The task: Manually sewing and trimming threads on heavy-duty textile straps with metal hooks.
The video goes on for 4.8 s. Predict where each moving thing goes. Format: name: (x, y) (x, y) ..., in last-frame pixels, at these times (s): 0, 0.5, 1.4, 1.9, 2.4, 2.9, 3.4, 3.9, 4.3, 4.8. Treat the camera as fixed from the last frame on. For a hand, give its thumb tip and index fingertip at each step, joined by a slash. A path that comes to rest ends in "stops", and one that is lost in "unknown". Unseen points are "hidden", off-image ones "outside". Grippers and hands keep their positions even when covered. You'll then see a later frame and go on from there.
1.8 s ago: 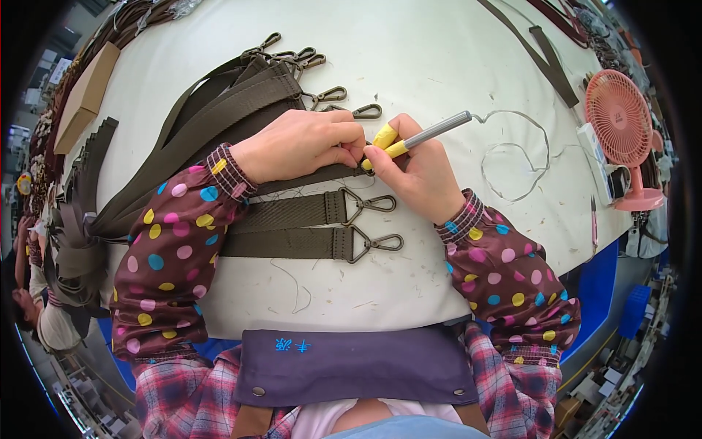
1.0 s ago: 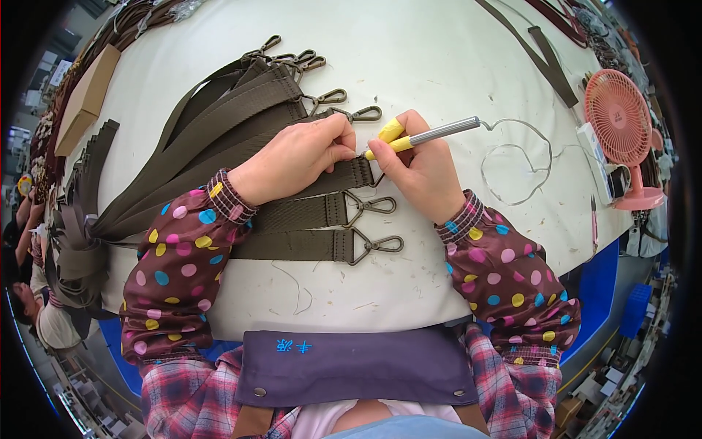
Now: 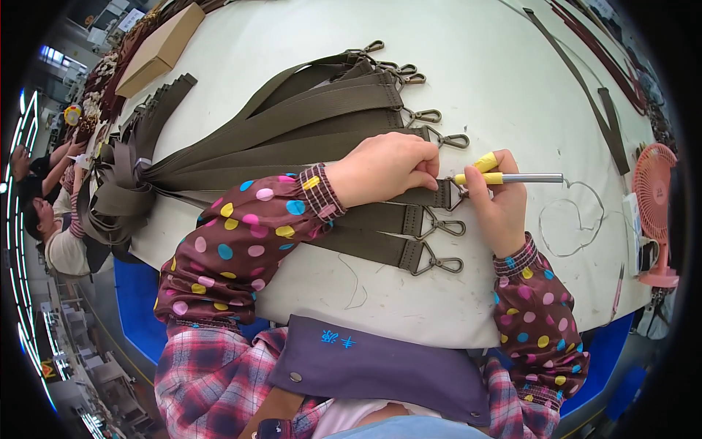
corded thread burner pen with yellow grip: (509, 178) (497, 170) (497, 171) (492, 171) (491, 170) (526, 176) (498, 178) stops
olive webbing strap with metal hook: (419, 196) (413, 191) (413, 192) (410, 192) (410, 192) (420, 186) (419, 186) (414, 183) stops
left hand: (432, 184)/(425, 172) (421, 169)/(412, 162) (422, 173)/(413, 162) (423, 168)/(412, 164) (424, 167)/(414, 162) (406, 183)/(402, 164) (416, 198)/(417, 177) (419, 195)/(417, 180) (418, 199)/(412, 182) (415, 197)/(410, 180)
right hand: (465, 167)/(477, 169) (453, 166)/(465, 169) (452, 167)/(466, 170) (448, 168)/(460, 170) (446, 168)/(460, 169) (481, 156)/(492, 159) (454, 176)/(466, 174) stops

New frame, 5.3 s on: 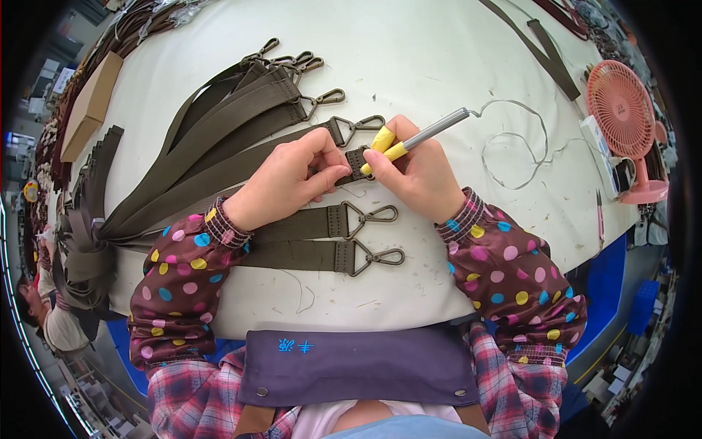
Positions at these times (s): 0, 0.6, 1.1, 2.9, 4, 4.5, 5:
corded thread burner pen with yellow grip: (416, 140) (415, 142) (422, 137) (415, 135) (435, 132) (422, 135) (418, 135)
olive webbing strap with metal hook: (347, 177) (348, 178) (333, 181) stops
left hand: (345, 171)/(331, 168) (343, 167)/(330, 163) (348, 169)/(348, 161) (347, 154)/(339, 153) (355, 156)/(343, 148) (349, 154)/(336, 152) (352, 150)/(338, 150)
right hand: (369, 156)/(380, 150) (366, 157)/(385, 149) (375, 151)/(385, 148) (365, 147)/(383, 142) (381, 134)/(398, 135) (371, 141)/(386, 140) (369, 143)/(387, 139)

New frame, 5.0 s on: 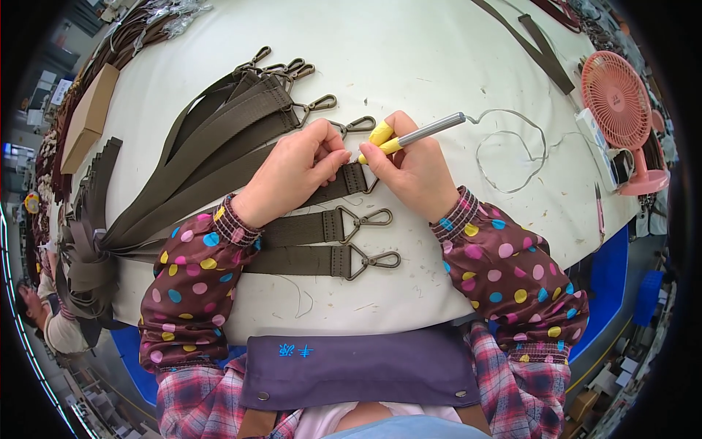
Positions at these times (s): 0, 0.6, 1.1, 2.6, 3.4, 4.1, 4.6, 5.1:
corded thread burner pen with yellow grip: (411, 137) (425, 137) (418, 166) (400, 150) (400, 146) (396, 151) (398, 140) (396, 137)
olive webbing strap with metal hook: (335, 187) (337, 179) (317, 223) (298, 231) stops
olive webbing strap with metal hook: (230, 176) (230, 176) (230, 176) (321, 185) (307, 188) (301, 190) (307, 182) (309, 181)
left hand: (347, 155)/(333, 155) (356, 181)/(338, 155) (339, 242)/(329, 206) (324, 178)/(318, 170) (323, 171)/(324, 159) (334, 174)/(330, 168) (327, 156)/(321, 151) (328, 154)/(321, 147)
right hand: (363, 147)/(381, 142) (371, 133)/(383, 123) (375, 142)/(372, 137) (348, 168)/(369, 160) (349, 161)/(368, 156) (343, 169)/(365, 160) (344, 156)/(365, 150) (345, 148)/(364, 143)

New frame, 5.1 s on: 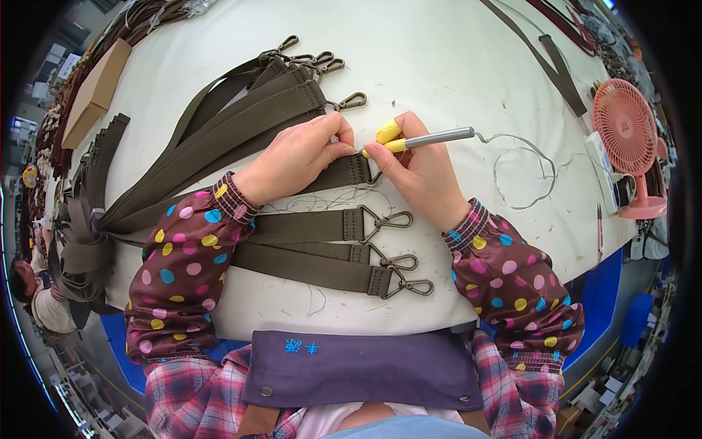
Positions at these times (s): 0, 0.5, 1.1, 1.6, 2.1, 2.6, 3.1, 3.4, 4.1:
corded thread burner pen with yellow grip: (419, 142) (421, 140) (411, 137) (410, 138) (440, 137) (430, 149) (415, 155) (414, 155) (434, 139)
left hand: (347, 151)/(341, 143) (341, 149)/(336, 140) (337, 151)/(331, 144) (338, 149)/(332, 143) (330, 179)/(313, 158) (341, 186)/(336, 165) (340, 173)/(326, 165) (340, 171)/(326, 163) (347, 176)/(345, 163)
right hand: (368, 148)/(386, 144) (369, 145)/(387, 142) (360, 145)/(380, 141) (359, 144)/(380, 141) (381, 130)/(398, 131) (377, 152)/(393, 148) (365, 168)/(380, 159) (362, 169)/(379, 158) (384, 141)/(397, 142)

